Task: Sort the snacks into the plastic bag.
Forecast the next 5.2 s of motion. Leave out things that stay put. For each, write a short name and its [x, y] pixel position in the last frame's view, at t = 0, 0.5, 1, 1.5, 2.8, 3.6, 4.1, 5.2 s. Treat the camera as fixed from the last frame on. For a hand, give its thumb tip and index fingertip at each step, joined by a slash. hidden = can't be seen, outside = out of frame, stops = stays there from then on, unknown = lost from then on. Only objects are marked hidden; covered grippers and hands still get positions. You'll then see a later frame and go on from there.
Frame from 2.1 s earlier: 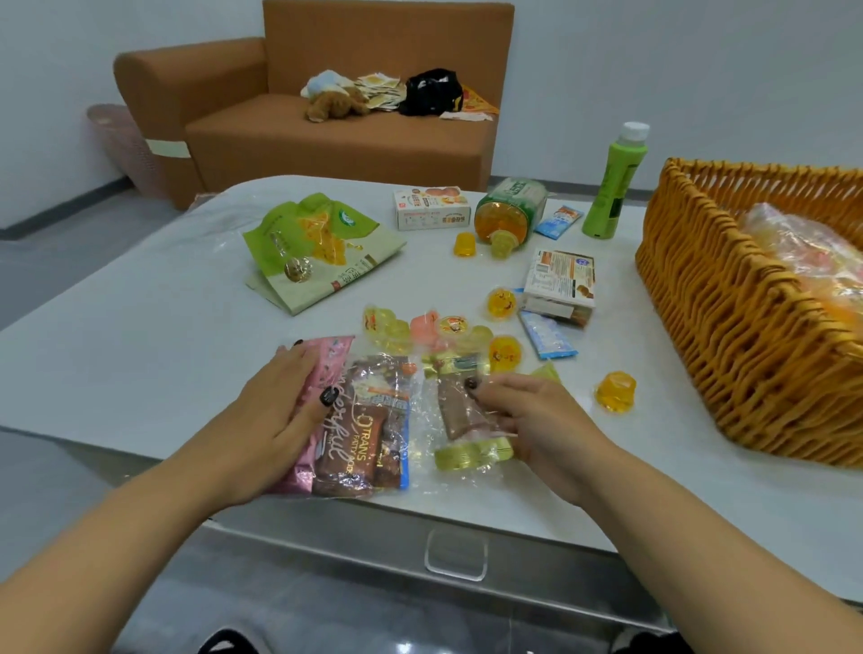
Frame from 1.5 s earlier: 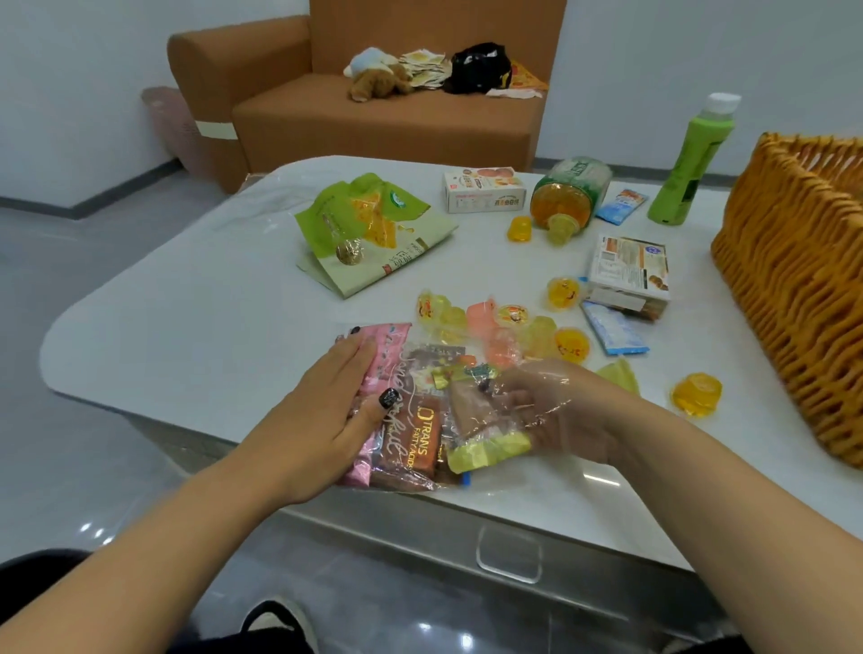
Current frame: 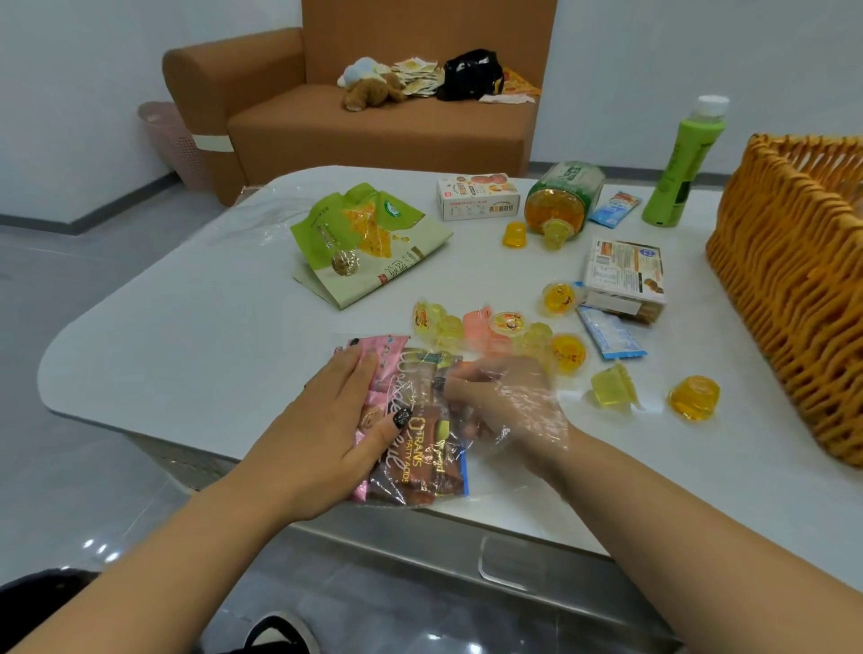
clear plastic bag of wrapped snacks: [431, 423] [434, 434] [434, 434] [434, 434] [397, 422] [332, 284] [454, 406] [531, 407]
small brown and green snack packet: [434, 405] [450, 412] hidden hidden hidden hidden hidden hidden
long blue snack packet: [610, 330] [610, 330] [603, 319] [676, 297] [715, 457] stops
left hand: [391, 418]/[377, 335] [422, 382]/[418, 315] [464, 358]/[435, 302] [455, 359]/[420, 296] [453, 508]/[453, 435] [272, 259]/[311, 222] [355, 310]/[411, 299] [434, 330]/[474, 299]
right hand: [449, 398]/[445, 392] [619, 324]/[606, 319] [600, 332]/[606, 297] [678, 289]/[666, 297] [636, 378]/[633, 362] [642, 341]/[633, 328] [562, 320]/[534, 319] [633, 331]/[598, 334]

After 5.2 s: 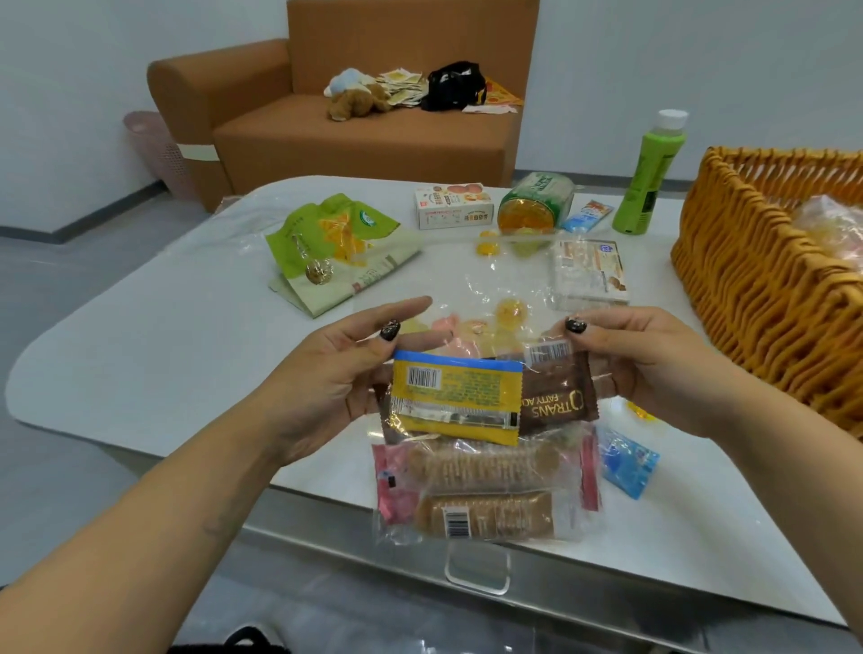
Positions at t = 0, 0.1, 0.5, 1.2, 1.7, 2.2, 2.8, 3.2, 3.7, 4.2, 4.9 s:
clear plastic bag of wrapped snacks: [483, 411] [485, 410] [491, 415] [496, 461] [501, 493] [503, 518] [493, 540] [513, 543] [537, 436] [556, 397] [631, 508]
left hand: [391, 337]/[429, 307] [390, 333]/[427, 297] [394, 342]/[430, 314] [395, 390]/[381, 386] [420, 364]/[400, 374] [454, 464]/[453, 436] [489, 462]/[476, 419] [472, 451]/[468, 446] [466, 342]/[475, 333] [463, 289]/[486, 292] [634, 356]/[610, 360]
right hand: [572, 337]/[545, 340] [580, 334]/[546, 337] [594, 329]/[557, 299] [601, 378]/[604, 391] [608, 403]/[597, 421] [591, 416]/[585, 439] [484, 420]/[497, 391] [568, 441]/[576, 416] [671, 312]/[595, 349] [727, 310]/[585, 313] [718, 502]/[650, 391]

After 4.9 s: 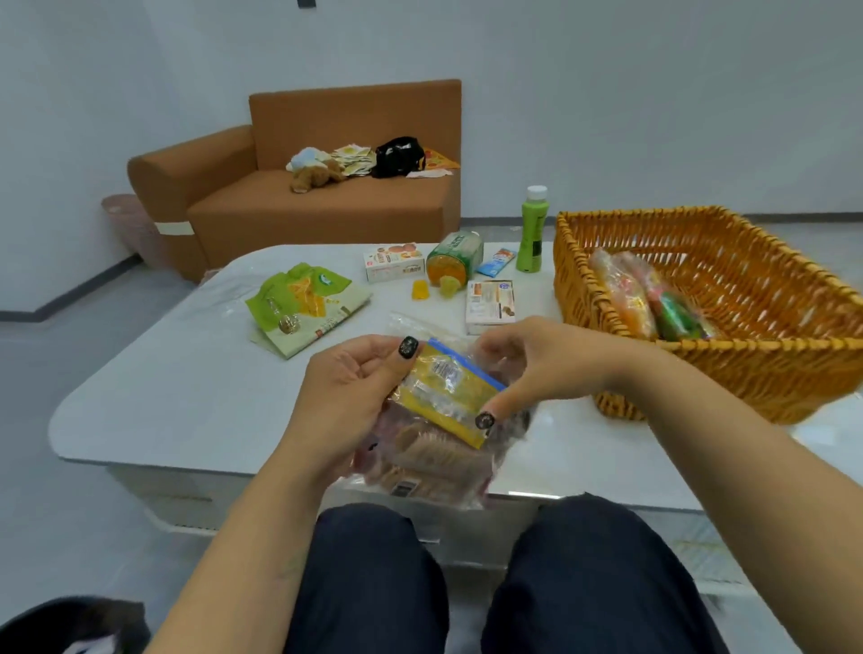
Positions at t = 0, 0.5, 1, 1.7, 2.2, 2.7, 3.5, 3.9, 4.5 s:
clear plastic bag of wrapped snacks: [438, 418] [593, 369] [800, 230] [701, 292] [693, 305] [682, 290] stops
clear plastic bag with white lettering: hidden hidden hidden hidden hidden hidden [237, 283] [228, 277] [290, 310]
left hand: [417, 346]/[424, 351] [524, 271]/[548, 271] [620, 297]/[597, 273] [639, 304]/[603, 297] [609, 315]/[585, 301] [355, 318]/[340, 305] [247, 314]/[237, 313] [237, 335]/[209, 302] [285, 351]/[264, 315]
right hand: [477, 410]/[462, 368] [576, 379]/[566, 347] [765, 236]/[803, 218] [687, 304]/[723, 299] [658, 250]/[691, 269] [463, 333]/[455, 322] [326, 377]/[325, 362] [333, 395]/[326, 374] [415, 368]/[418, 346]

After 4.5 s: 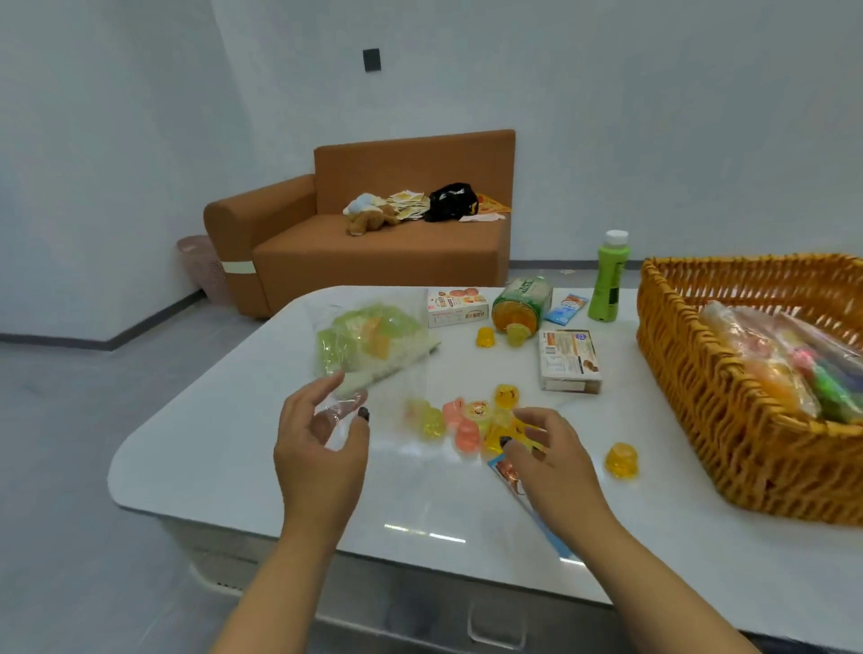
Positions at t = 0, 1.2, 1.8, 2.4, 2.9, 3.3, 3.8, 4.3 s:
clear plastic bag with white lettering: [371, 364] [556, 479] [597, 567] [536, 499] [428, 409] [475, 423] [580, 477] [609, 541]
orange jelly cup: [622, 460] [622, 460] [622, 460] [622, 460] [613, 437] [605, 416] [591, 464] [485, 535]
left hand: [363, 410]/[344, 370] [477, 547]/[436, 443] [496, 587]/[472, 478] [451, 553]/[440, 469] [393, 489]/[356, 437] [428, 488]/[387, 418] [495, 550]/[468, 433] [492, 475]/[523, 507]
right hand: [504, 436]/[508, 409] [674, 456]/[616, 435] [475, 563]/[451, 495] [461, 488]/[435, 498] [584, 452]/[598, 433] [594, 399]/[573, 407] [568, 496]/[547, 468] [478, 529]/[463, 512]

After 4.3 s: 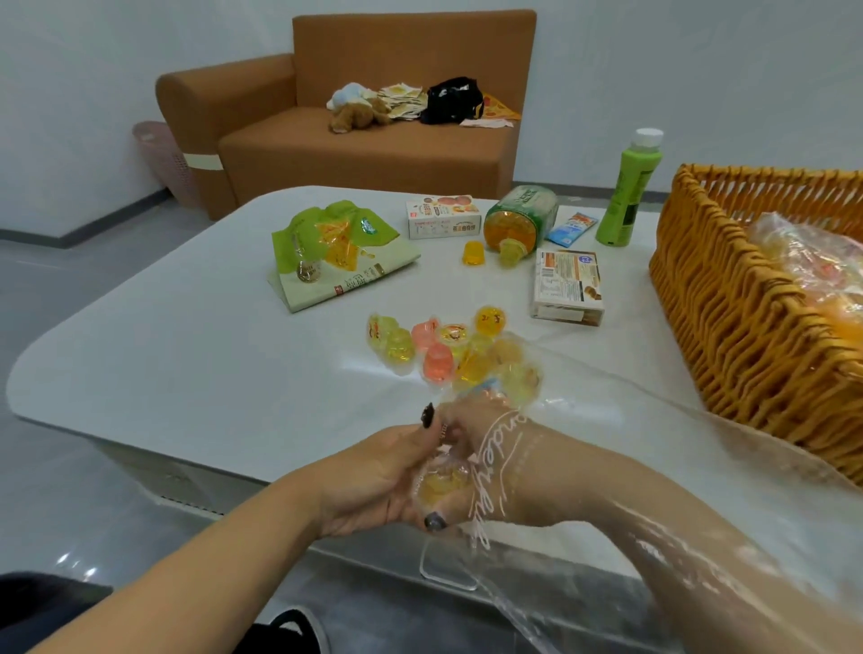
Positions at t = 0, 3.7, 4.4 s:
clear plastic bag with white lettering: [593, 499] [491, 413] [364, 311]
orange jelly cup: [442, 483] [375, 447] [299, 386]
green jelly cup: [520, 383] [393, 390] hidden
yellow jelly cup with printed lid: [506, 352] [476, 355] hidden
yellow jelly cup: [475, 365] hidden [456, 359]
left hand: [455, 415]/[493, 451] [396, 334]/[429, 371] [253, 303]/[300, 329]
right hand: [436, 472]/[422, 450] [443, 358]/[435, 349] [429, 363]/[442, 325]

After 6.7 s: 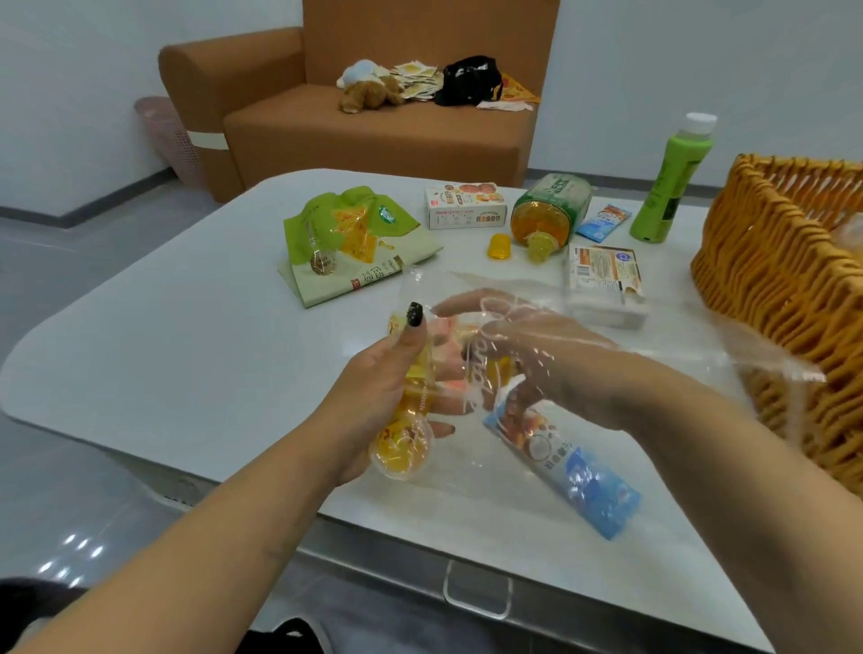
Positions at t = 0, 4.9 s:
clear plastic bag with white lettering: [566, 391] [760, 519]
orange jelly cup: [401, 445] [519, 565]
left hand: [428, 311]/[463, 339] [593, 451]/[579, 436]

